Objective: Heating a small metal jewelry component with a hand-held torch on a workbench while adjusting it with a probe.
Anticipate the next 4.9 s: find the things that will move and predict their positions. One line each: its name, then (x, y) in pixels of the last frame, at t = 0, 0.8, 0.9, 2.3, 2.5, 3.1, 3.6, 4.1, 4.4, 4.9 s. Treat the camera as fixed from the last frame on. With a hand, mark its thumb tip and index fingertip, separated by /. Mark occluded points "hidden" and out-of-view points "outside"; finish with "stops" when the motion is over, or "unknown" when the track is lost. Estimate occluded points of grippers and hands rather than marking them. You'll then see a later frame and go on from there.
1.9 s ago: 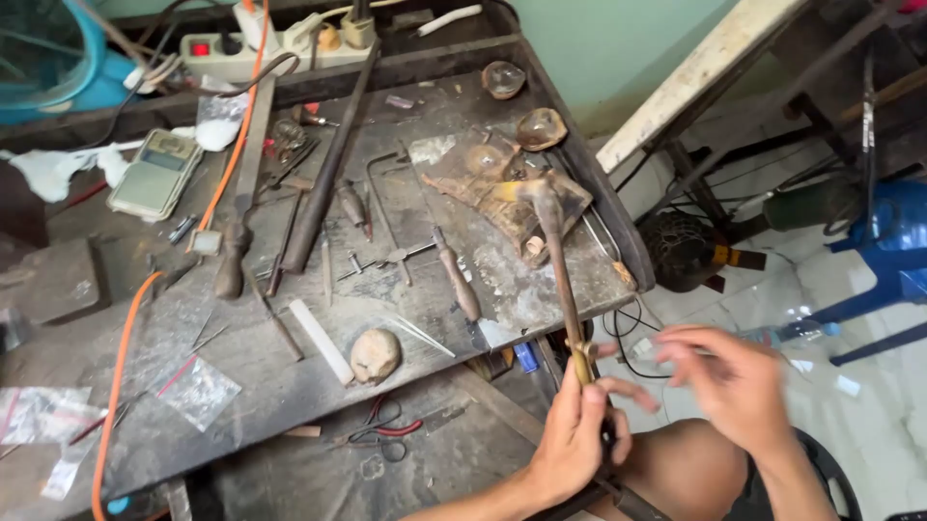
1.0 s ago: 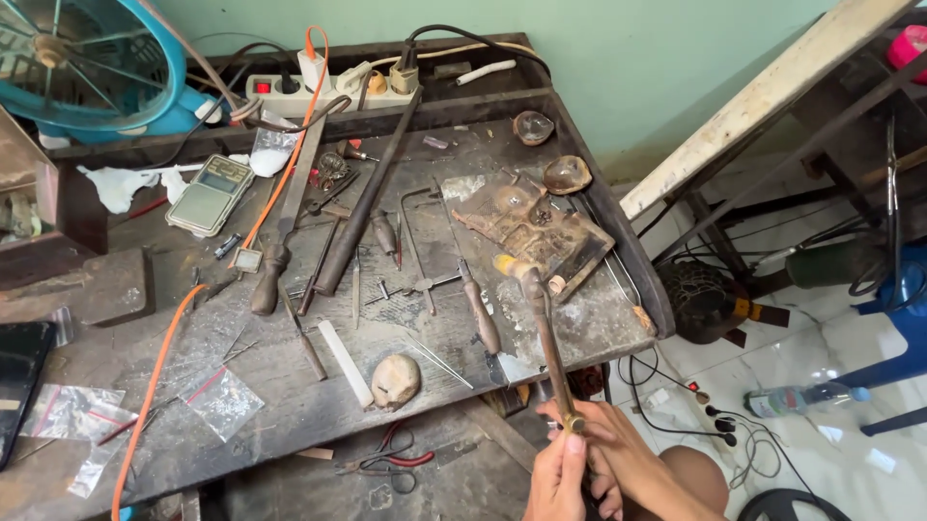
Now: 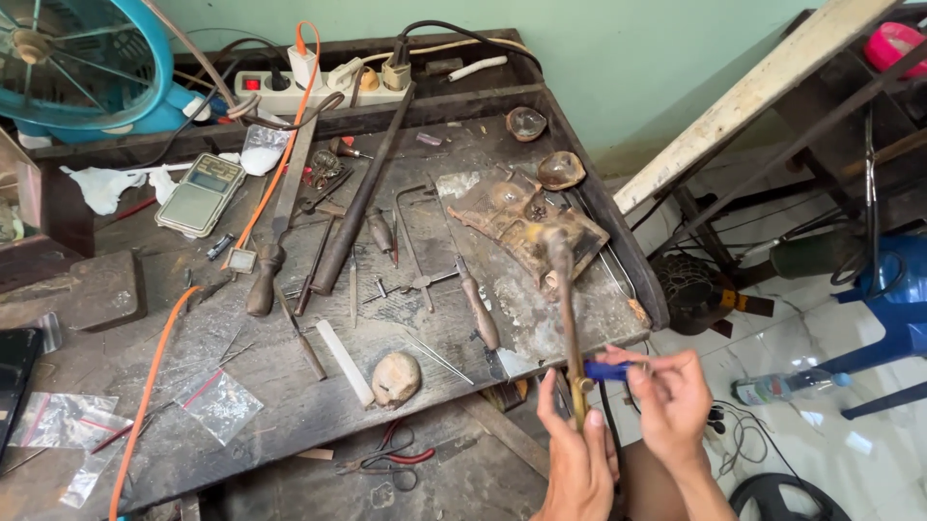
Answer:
brass gas torch: (574, 362) (592, 355) (593, 356) (573, 328) (575, 319) (595, 267) (590, 251) (588, 254) (585, 250) (593, 249)
blue lighter: (608, 372) (575, 258) (578, 264) (537, 402) stops
left hand: (592, 413)/(549, 373) (605, 414)/(601, 369) (607, 416)/(603, 372) (598, 388)/(555, 338) (611, 378)/(566, 331) (517, 480)/(532, 398) (475, 480)/(502, 417) (472, 484)/(503, 427) (469, 478)/(501, 426) (464, 473)/(495, 427)
right hand: (633, 372)/(645, 371) (567, 257)/(571, 250) (559, 261)/(570, 245) (579, 399)/(556, 376) (611, 368)/(593, 346) (608, 313)/(618, 288) (612, 281)/(618, 266) (609, 281)/(608, 273) (608, 284)/(604, 271) (616, 274)/(616, 262)

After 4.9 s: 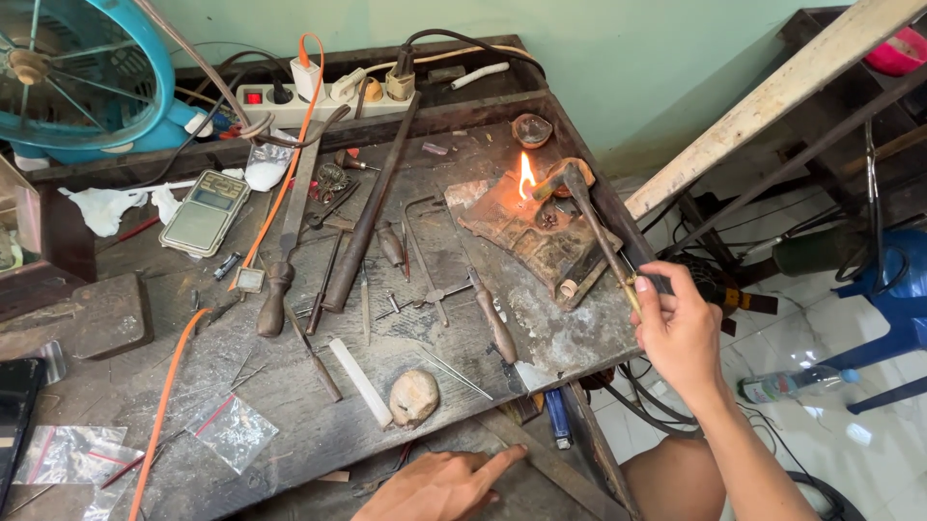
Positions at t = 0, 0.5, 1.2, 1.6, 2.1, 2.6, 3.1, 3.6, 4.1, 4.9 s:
left hand: (491, 495)/(520, 446) (478, 487)/(517, 448) (485, 490)/(514, 447) (486, 488)/(512, 446) (466, 482)/(511, 444) stops

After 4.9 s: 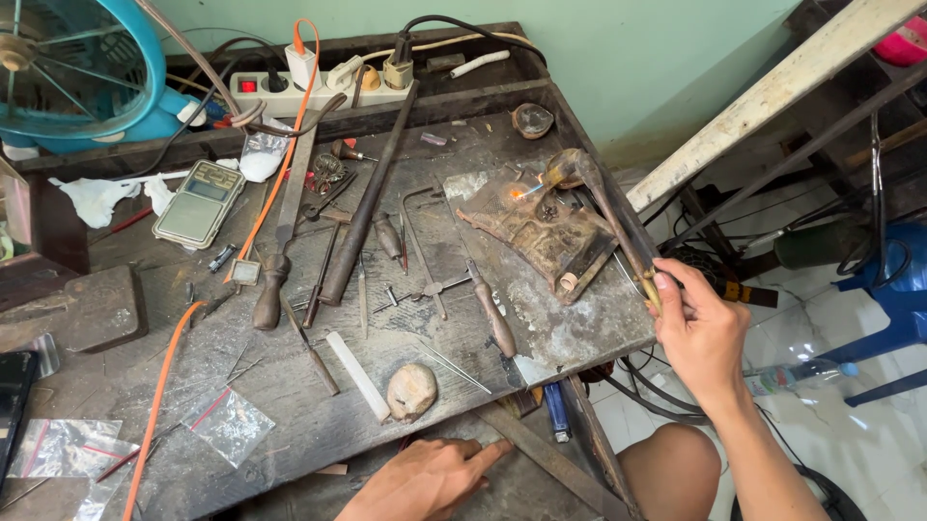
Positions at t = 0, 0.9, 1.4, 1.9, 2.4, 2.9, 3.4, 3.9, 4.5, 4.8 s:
steel tweezers: (458, 369) (459, 375) (472, 381) (488, 182) (492, 191) stops
left hand: (459, 475)/(506, 441) (437, 357)/(458, 366) (461, 368)/(441, 374) (489, 186)/(483, 184) (494, 194)/(493, 194) (493, 196)/(491, 195) stops
right hand: (657, 284)/(657, 262) (661, 287)/(655, 272) (666, 288)/(663, 271) (671, 286)/(661, 273) (671, 285)/(662, 271) stops

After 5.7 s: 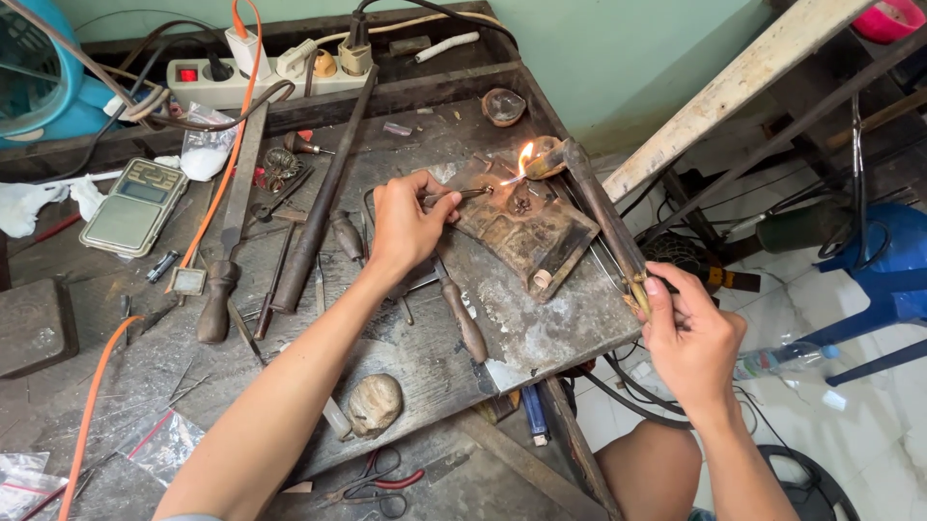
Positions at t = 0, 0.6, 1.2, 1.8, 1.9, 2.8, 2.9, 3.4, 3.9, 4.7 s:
steel tweezers: (459, 194) (461, 194) (463, 195) (464, 194) (465, 198) (462, 189) (462, 190) (462, 189) (411, 237) (365, 339)
left hand: (454, 198)/(453, 201) (457, 199)/(454, 202) (459, 201)/(457, 203) (460, 200)/(460, 201) (462, 203)/(461, 204) (456, 195)/(456, 197) (458, 195)/(458, 198) (456, 195)/(456, 196) (413, 249)/(403, 249) (408, 428)/(400, 407)

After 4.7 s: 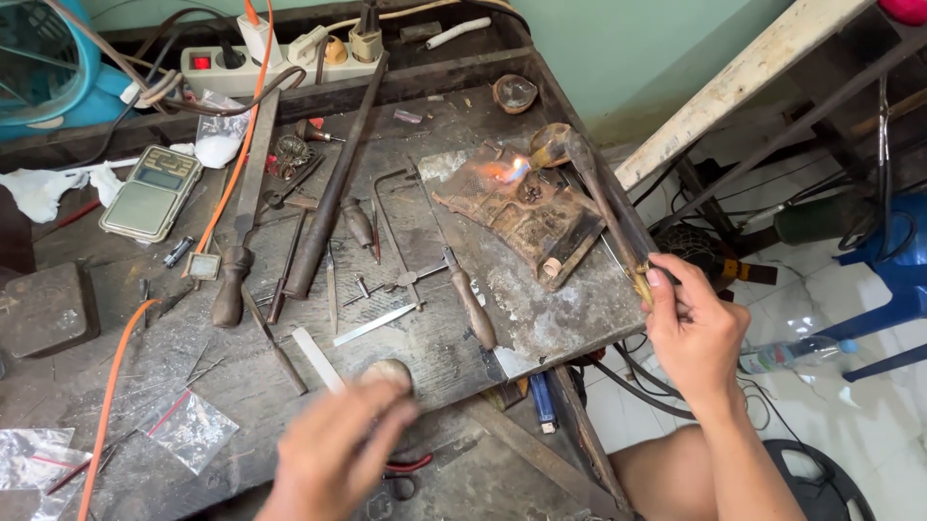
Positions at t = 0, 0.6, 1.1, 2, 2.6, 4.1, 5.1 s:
brass gas torch: (623, 243) (610, 246) (606, 243) stops
left hand: (415, 412)/(407, 391) (456, 515)/(471, 474) (437, 491)/(455, 456) (426, 489)/(448, 454) (412, 476)/(437, 454) (404, 482)/(453, 446) (410, 483)/(437, 442)
right hand: (652, 278)/(654, 258) (639, 279)/(638, 260) (635, 278)/(635, 259) (635, 279)/(635, 262) stops

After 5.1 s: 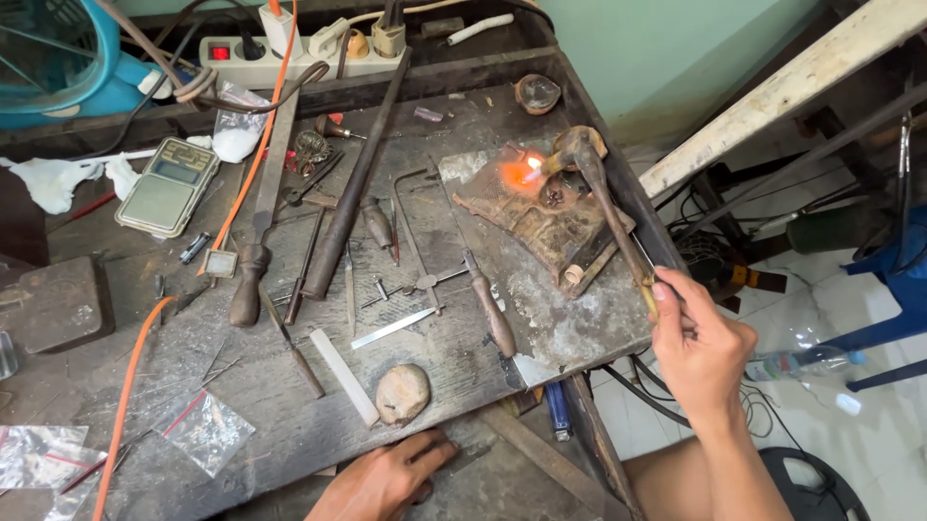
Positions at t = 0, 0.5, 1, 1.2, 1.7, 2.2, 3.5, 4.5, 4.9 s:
steel tweezers: (392, 327) (392, 327) (392, 327) (392, 327) (392, 327) (399, 325) hidden (503, 188) (507, 190)
left hand: (425, 486)/(453, 446) (414, 481)/(453, 448) (415, 478)/(448, 451) (447, 484)/(457, 460) (374, 374)/(366, 336) (378, 338)/(366, 341) (429, 246)/(437, 248) (459, 214)/(470, 209) (475, 223)/(485, 212)
right hand: (659, 292)/(660, 274) (655, 297)/(658, 278) (657, 296)/(656, 279) (659, 297)/(662, 279) (666, 297)/(666, 279) (665, 298)/(665, 280) (665, 296)/(656, 283) (673, 299)/(666, 283) (677, 298)/(669, 283)

